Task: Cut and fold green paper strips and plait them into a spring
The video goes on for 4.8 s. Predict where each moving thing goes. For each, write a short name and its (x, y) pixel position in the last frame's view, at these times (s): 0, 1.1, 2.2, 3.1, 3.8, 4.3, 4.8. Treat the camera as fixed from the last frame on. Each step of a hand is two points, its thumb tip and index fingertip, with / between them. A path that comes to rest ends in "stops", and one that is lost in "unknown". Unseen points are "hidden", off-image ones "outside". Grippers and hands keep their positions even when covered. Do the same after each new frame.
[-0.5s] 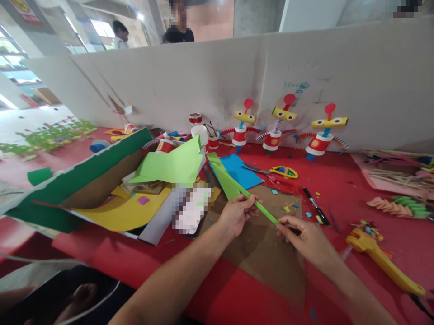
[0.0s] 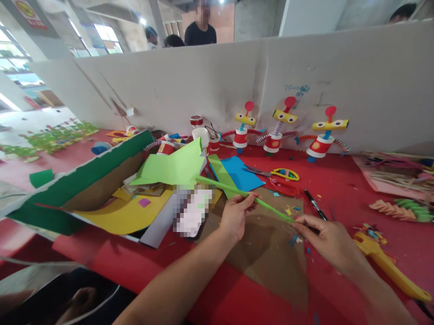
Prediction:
narrow folded green paper strip: (245, 195) (256, 234) (273, 229) (339, 240) (340, 249) (341, 255) (272, 261)
left hand: (256, 194)/(257, 196) (279, 218)/(271, 222) (286, 231)/(278, 236) (222, 277)/(231, 286) (185, 248)/(184, 232) (198, 244)/(202, 235) (286, 214)/(277, 214)
right hand: (292, 224)/(295, 231) (271, 204)/(269, 210) (302, 195)/(303, 196) (361, 194)/(358, 201) unknown

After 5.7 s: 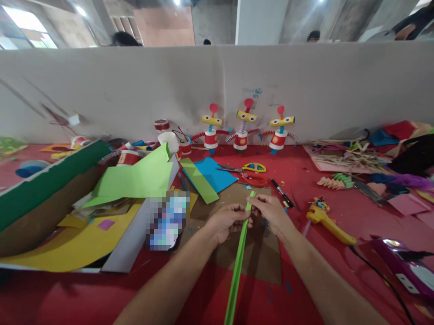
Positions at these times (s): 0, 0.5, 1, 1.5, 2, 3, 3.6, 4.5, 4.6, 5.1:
narrow folded green paper strip: (240, 253) (232, 248) (227, 246) (227, 246) (250, 203) (215, 233) (253, 208) (211, 231) (211, 230) (208, 233)
left hand: (254, 212)/(249, 213) (251, 214)/(246, 213) (249, 210)/(245, 214) (250, 214)/(247, 209) (237, 217)/(250, 209) (244, 218)/(248, 216) (244, 219)/(251, 214) (235, 212)/(239, 212) (234, 211)/(238, 210) (231, 209)/(235, 209)
right hand: (247, 197)/(252, 206) (253, 189)/(251, 198) (251, 193)/(253, 202) (256, 191)/(257, 198) (260, 190)/(257, 200) (270, 199)/(270, 201) (227, 269)/(214, 220) (329, 227)/(326, 212) (330, 226)/(326, 211) (263, 209)/(265, 197)

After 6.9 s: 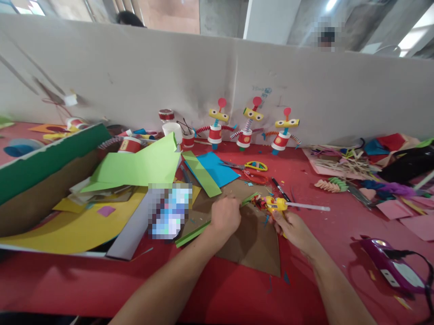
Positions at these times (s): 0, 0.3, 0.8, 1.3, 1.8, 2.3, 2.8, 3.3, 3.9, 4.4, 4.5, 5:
narrow folded green paper strip: (209, 225) (209, 224) (210, 223) (209, 224) (209, 224) (209, 222) (242, 199) (252, 200) (246, 209) (243, 216) (243, 217) (243, 232)
yellow hot glue gun: (278, 206) (280, 204) (282, 203) (279, 205) (278, 207) (321, 210) (328, 218) stops
left hand: (237, 206)/(239, 209) (236, 206)/(238, 209) (237, 206)/(239, 209) (234, 204)/(236, 201) (234, 204)/(236, 203) (234, 204)/(236, 206) (239, 197)/(240, 198) (254, 201)/(252, 208) (253, 201)/(252, 209) (254, 204)/(255, 210) (256, 208)/(257, 209) (261, 207)/(257, 209)
right hand: (273, 210)/(271, 223) (274, 209)/(273, 220) (276, 207)/(272, 212) (272, 210)/(274, 222) (270, 211)/(273, 226) (320, 214)/(326, 214) (251, 202)/(248, 190) (257, 197)/(257, 195) (264, 192)/(260, 191) (258, 197)/(258, 199) (261, 195)/(261, 197) (258, 196)/(256, 200)

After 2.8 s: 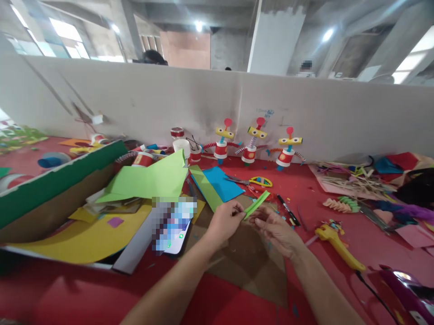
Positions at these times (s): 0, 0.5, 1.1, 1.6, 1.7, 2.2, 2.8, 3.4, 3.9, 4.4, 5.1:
narrow folded green paper strip: (246, 215) (256, 217) (250, 226) (247, 234) (248, 234) (247, 251) (257, 260) (285, 231) (281, 210) (268, 210) (264, 216)
left hand: (243, 213)/(244, 214) (258, 218)/(257, 225) (257, 218)/(257, 226) (259, 221)/(259, 228) (260, 226)/(262, 227) (265, 225)/(262, 227) (270, 229)/(264, 233) (252, 208)/(246, 209) (251, 210)/(256, 215) (262, 224)/(260, 221) (259, 225)/(255, 229)
right hand: (256, 219)/(253, 206) (261, 214)/(261, 212) (268, 208)/(264, 207) (263, 214)/(263, 216) (266, 212)/(266, 214) (263, 213)/(261, 216) (266, 211)/(262, 211) (260, 217)/(258, 211) (272, 212)/(272, 209) (264, 216)/(261, 206) (266, 209)/(268, 217)

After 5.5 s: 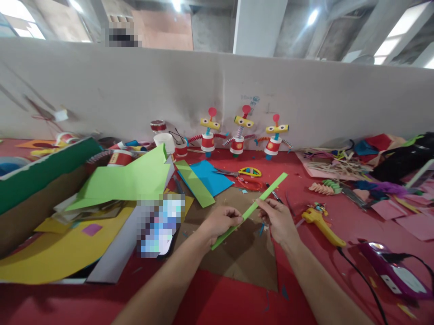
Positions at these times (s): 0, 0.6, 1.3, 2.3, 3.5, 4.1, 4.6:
narrow folded green paper strip: (250, 210) (247, 210) (242, 209) (242, 210) (241, 213) (238, 213) (234, 214)
yellow hot glue gun: (321, 224) (321, 224) (319, 220) (319, 220) (263, 227) (278, 219) (297, 211)
left hand: (246, 219)/(242, 222) (238, 214)/(242, 213) (237, 212)/(242, 210) (234, 210)/(233, 213) (226, 218)/(228, 217) stops
right hand: (258, 198)/(260, 204) (280, 191)/(283, 191) (320, 225)/(321, 216) (320, 227)/(324, 219) (255, 232)/(260, 245) (269, 223)/(272, 234) (287, 214)/(294, 227)

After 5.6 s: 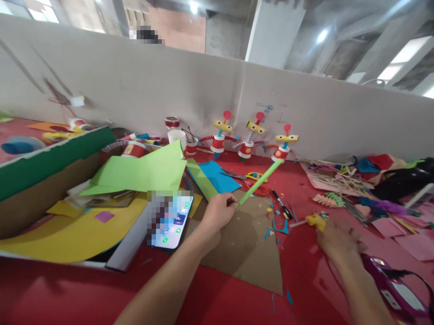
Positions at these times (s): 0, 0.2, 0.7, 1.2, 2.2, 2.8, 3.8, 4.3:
narrow folded green paper strip: (245, 197) (259, 202) (258, 210) (262, 209) (258, 201) (244, 200) (255, 225) (253, 226)
left hand: (233, 205)/(236, 206) (247, 209)/(248, 214) (241, 211)/(243, 216) (247, 213)/(247, 217) (264, 214)/(265, 210) (241, 196)/(240, 195) (264, 217)/(261, 223) (265, 227)/(259, 230)
right hand: (316, 222)/(324, 215) (265, 214)/(259, 204) (296, 195)/(294, 195) (270, 207)/(266, 201) (272, 203)/(272, 203) (295, 196)/(297, 200) (259, 209)/(254, 212) (292, 196)/(292, 199)

